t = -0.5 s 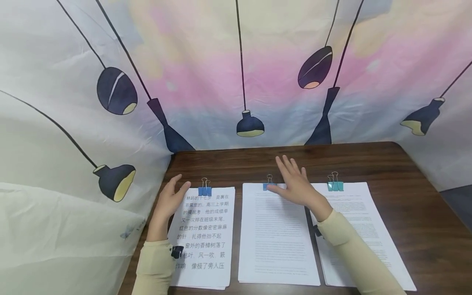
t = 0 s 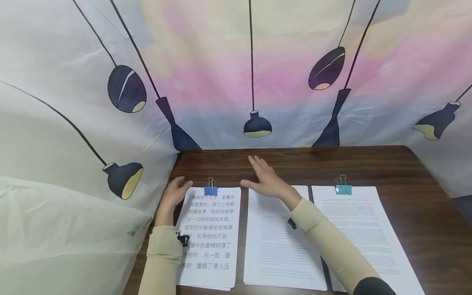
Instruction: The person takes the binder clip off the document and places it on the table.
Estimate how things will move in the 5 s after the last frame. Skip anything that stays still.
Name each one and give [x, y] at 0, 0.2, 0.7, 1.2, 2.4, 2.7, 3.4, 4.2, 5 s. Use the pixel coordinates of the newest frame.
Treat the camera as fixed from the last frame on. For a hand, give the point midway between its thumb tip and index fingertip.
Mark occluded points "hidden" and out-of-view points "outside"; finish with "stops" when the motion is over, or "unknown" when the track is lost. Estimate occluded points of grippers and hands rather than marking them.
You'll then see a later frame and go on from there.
left hand: [180, 180] [182, 181] [195, 188] stops
right hand: [240, 169] [228, 167] [208, 170] [202, 181] stops

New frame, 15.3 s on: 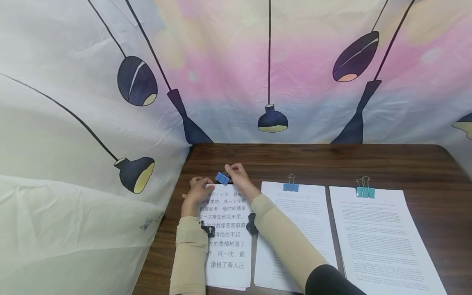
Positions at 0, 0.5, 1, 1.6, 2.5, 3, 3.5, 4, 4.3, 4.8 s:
blue binder clip: [223, 178] [223, 177] [223, 174] [245, 158] [274, 160] stops
right hand: [222, 167] [223, 166] [222, 164] [239, 147] [267, 149] [275, 141] [293, 140] [293, 151] [291, 158] [284, 179]

